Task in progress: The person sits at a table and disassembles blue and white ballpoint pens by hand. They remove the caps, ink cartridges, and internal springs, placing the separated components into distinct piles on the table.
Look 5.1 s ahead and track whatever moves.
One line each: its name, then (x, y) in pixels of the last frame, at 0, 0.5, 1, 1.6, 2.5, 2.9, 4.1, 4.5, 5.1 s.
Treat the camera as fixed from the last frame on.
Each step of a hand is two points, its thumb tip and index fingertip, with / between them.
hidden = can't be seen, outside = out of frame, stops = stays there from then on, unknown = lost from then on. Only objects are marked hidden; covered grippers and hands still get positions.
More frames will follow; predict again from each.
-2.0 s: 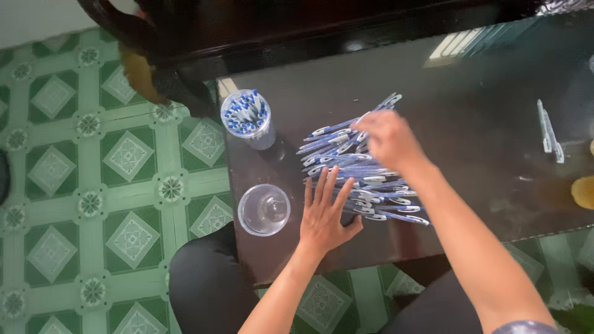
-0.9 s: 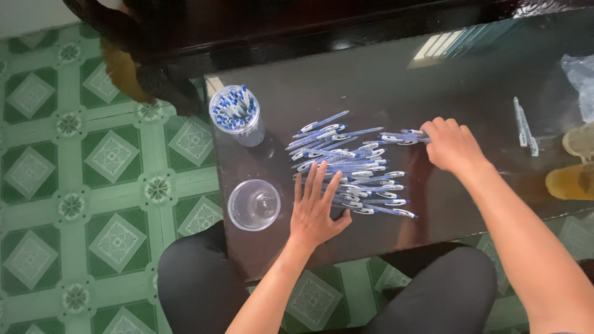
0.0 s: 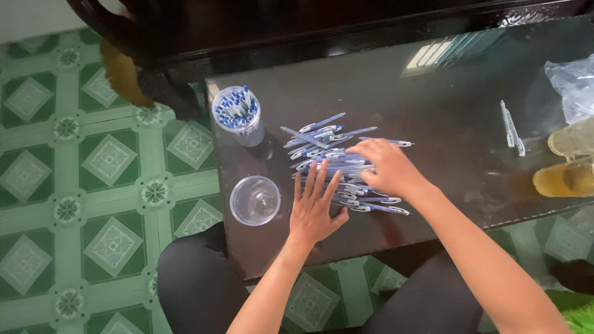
pile of blue and white pens: (342, 167) (344, 166) (338, 165) (338, 165) (335, 140) (326, 124) (337, 124) stops
empty clear plastic cup: (255, 200) (255, 200) (255, 200) (255, 200) (255, 200) (255, 200) (521, 171) (509, 144) (509, 144)
left hand: (342, 210)/(341, 170) (343, 211)/(342, 171) (344, 209)/(340, 169) (342, 208)/(343, 170) (375, 173)/(366, 164) (367, 146)/(358, 138) (310, 263)/(299, 269) (308, 259)/(299, 264) (316, 230)/(307, 233)
right hand: (369, 173)/(352, 151) (374, 143)/(374, 127) (341, 131)/(340, 113) (345, 144)/(343, 121) (315, 119)/(305, 107) (316, 98)/(307, 94) (503, 174)/(551, 173) (409, 199)/(411, 199) (338, 320)/(341, 321)

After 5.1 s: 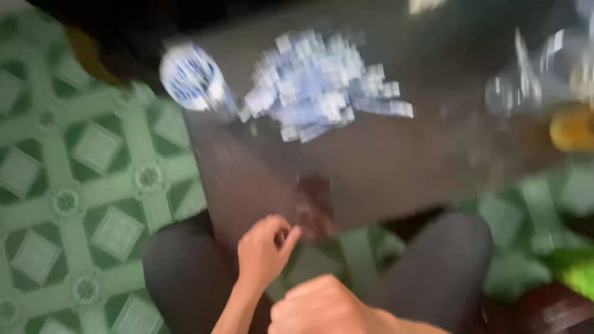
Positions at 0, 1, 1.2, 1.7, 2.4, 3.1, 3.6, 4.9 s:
blue and white pen: hidden hidden (330, 125) (329, 146) (297, 190) (273, 178) (286, 182) (247, 179)
blue ink cartridge: hidden hidden hidden hidden hidden (302, 168) (315, 184) (308, 183)
left hand: (301, 208)/(292, 212) (298, 226)/(291, 226) (303, 232)/(296, 227) (293, 180)/(286, 172) (301, 196)/(299, 189) (280, 181)/(280, 175) (291, 186)/(294, 177) (261, 175)/(261, 180)
right hand: outside/(305, 329) (328, 184)/(328, 194) (339, 158)/(337, 149) (349, 150)/(350, 146) (324, 180)/(321, 194) (365, 162)/(359, 162) (321, 183)/(314, 176) (327, 188)/(328, 188)

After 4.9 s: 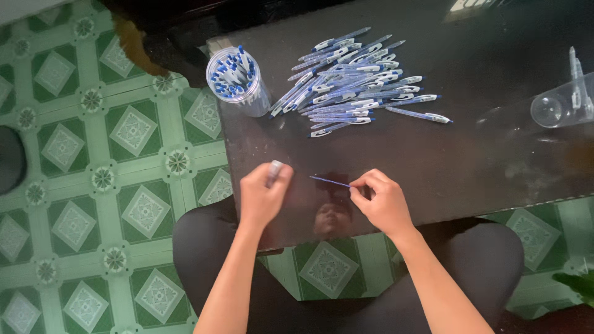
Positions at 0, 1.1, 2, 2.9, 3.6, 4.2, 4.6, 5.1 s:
blue and white pen: (273, 173) (296, 177) (303, 193) (324, 197) (498, 148) (502, 154) stops
blue pen cap: hidden hidden hidden (323, 198) (323, 198) (333, 180) (476, 140) (411, 146)
blue ink cartridge: (332, 182) (324, 181) (324, 181) (304, 175) (299, 185) (271, 186) (275, 188) (278, 188)
small metal spring: hidden (397, 158) (325, 188) stops
left hand: (287, 170)/(286, 175) (302, 177)/(307, 171) (316, 192)/(322, 184) (318, 205)/(327, 186) (299, 188)/(299, 179) (275, 192)/(270, 188) stops
right hand: (351, 189)/(352, 189) (399, 164)/(407, 155) (347, 181)/(348, 176) (324, 206)/(322, 196) (466, 156)/(469, 155) (337, 190)/(332, 187) (473, 148)/(477, 144) (412, 157)/(412, 152)

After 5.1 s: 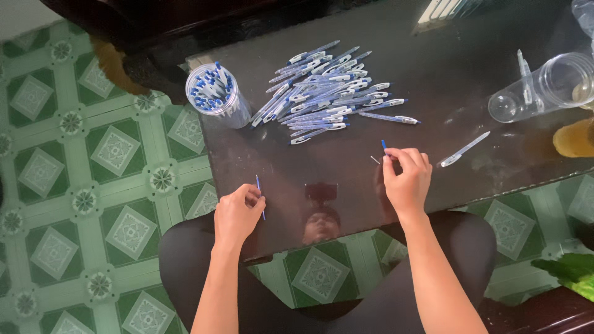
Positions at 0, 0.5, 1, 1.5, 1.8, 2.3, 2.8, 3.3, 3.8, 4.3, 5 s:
blue pen cap: (384, 148) (385, 151) (385, 152) (367, 147) stops
blue and white pen: hidden hidden hidden hidden (154, 73) (305, 214) (310, 206) (292, 202) (221, 196) (254, 208) (279, 181)
blue ink cartridge: hidden hidden hidden hidden hidden hidden hidden hidden (289, 203) (311, 188) (340, 166)
blue pen cap: hidden hidden hidden hidden hidden hidden hidden hidden (326, 206) (345, 194) (374, 178)
left hand: (261, 202)/(259, 199) (264, 202)/(261, 198) (259, 195)/(252, 194) (218, 111)/(214, 102) (137, 68)/(156, 65) (306, 215)/(309, 206) (297, 210)/(298, 205) (280, 188)/(289, 197) (194, 184)/(213, 192) (244, 182)/(253, 193) (271, 173)/(272, 173)
right hand: (387, 160)/(387, 155) (327, 185)/(331, 191) (381, 158)/(390, 149) (375, 154)/(377, 146) (366, 161)/(362, 161) (312, 217)/(301, 210) (338, 201)/(333, 213) (320, 222)/(319, 229) (332, 206)/(329, 213) (356, 193)/(358, 201) (380, 182)/(383, 187)

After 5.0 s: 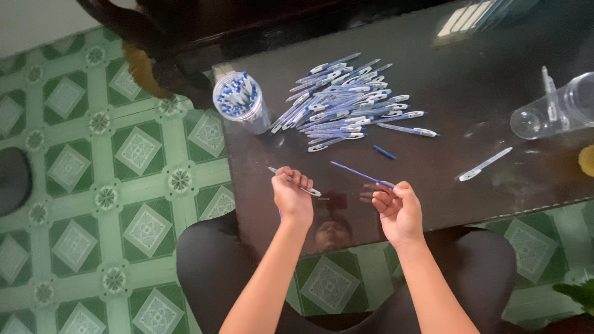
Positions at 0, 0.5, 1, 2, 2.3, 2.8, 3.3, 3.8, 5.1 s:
blue ink cartridge: (279, 212) (279, 212) (279, 212) (279, 212) (279, 212) (272, 196) (275, 195) (279, 195) (269, 212)
blue and white pen: (295, 183) (278, 165) (239, 186) (390, 161) (458, 157) (451, 157) stops
blue ink cartridge: (355, 172) (349, 173) (284, 184) (287, 197) (288, 200) (281, 200) (282, 197) (282, 197) (274, 209)
blue pen cap: (388, 185) (382, 185) (357, 191) (386, 149) stops
left hand: (287, 176)/(289, 176) (292, 156)/(294, 155) (267, 167)/(255, 167) (319, 189)/(299, 170) (289, 193)/(273, 186) (277, 190)/(274, 187) (281, 190)/(273, 186) (280, 185)/(271, 187) (316, 199)/(315, 210)
right hand: (394, 189)/(397, 195) (392, 190)/(394, 195) (368, 197)/(366, 197) (385, 180)/(382, 186) (443, 168)/(462, 163) (372, 181)/(369, 185) (384, 178)/(380, 176) (390, 177)/(386, 175) (337, 223)/(329, 238)

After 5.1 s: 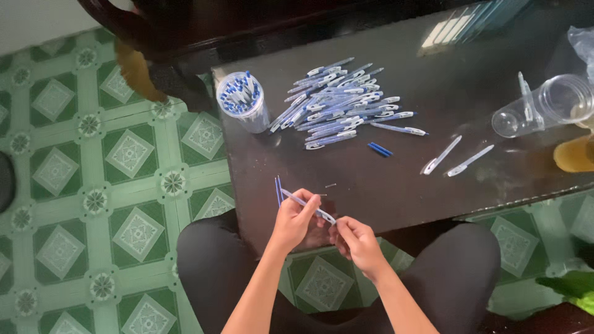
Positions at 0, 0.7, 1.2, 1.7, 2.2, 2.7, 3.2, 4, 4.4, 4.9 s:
blue and white pen: (309, 206) (281, 165) (250, 173) (256, 199) (279, 203) (279, 200) (337, 215) (448, 155) stops
blue ink cartridge: hidden (326, 191) (330, 188) (299, 195) (297, 203) (293, 199) (294, 198) (289, 195) (284, 196) (282, 190)
blue pen cap: hidden (352, 203) (356, 202) (317, 213) (313, 223) (386, 190) (399, 143) stops
blue and white pen: hidden hidden hidden hidden hidden hidden (330, 143) (330, 143) (329, 143) (306, 192)
left hand: (318, 196)/(317, 208) (290, 149)/(294, 163) (245, 156)/(261, 175) (269, 189)/(271, 202) (299, 202)/(298, 211) (297, 207)/(290, 208) (335, 228)/(329, 221) (290, 202)/(279, 185) (285, 200)/(278, 186) (285, 187)/(308, 197)
right hand: (338, 220)/(331, 235) (359, 211)/(356, 207) (365, 209)/(361, 205) (323, 223)/(319, 226) (317, 235)/(315, 240) (392, 198)/(390, 206) (333, 222)/(329, 217) (411, 178)/(410, 176) (331, 157)/(330, 147) (320, 188)/(315, 188)

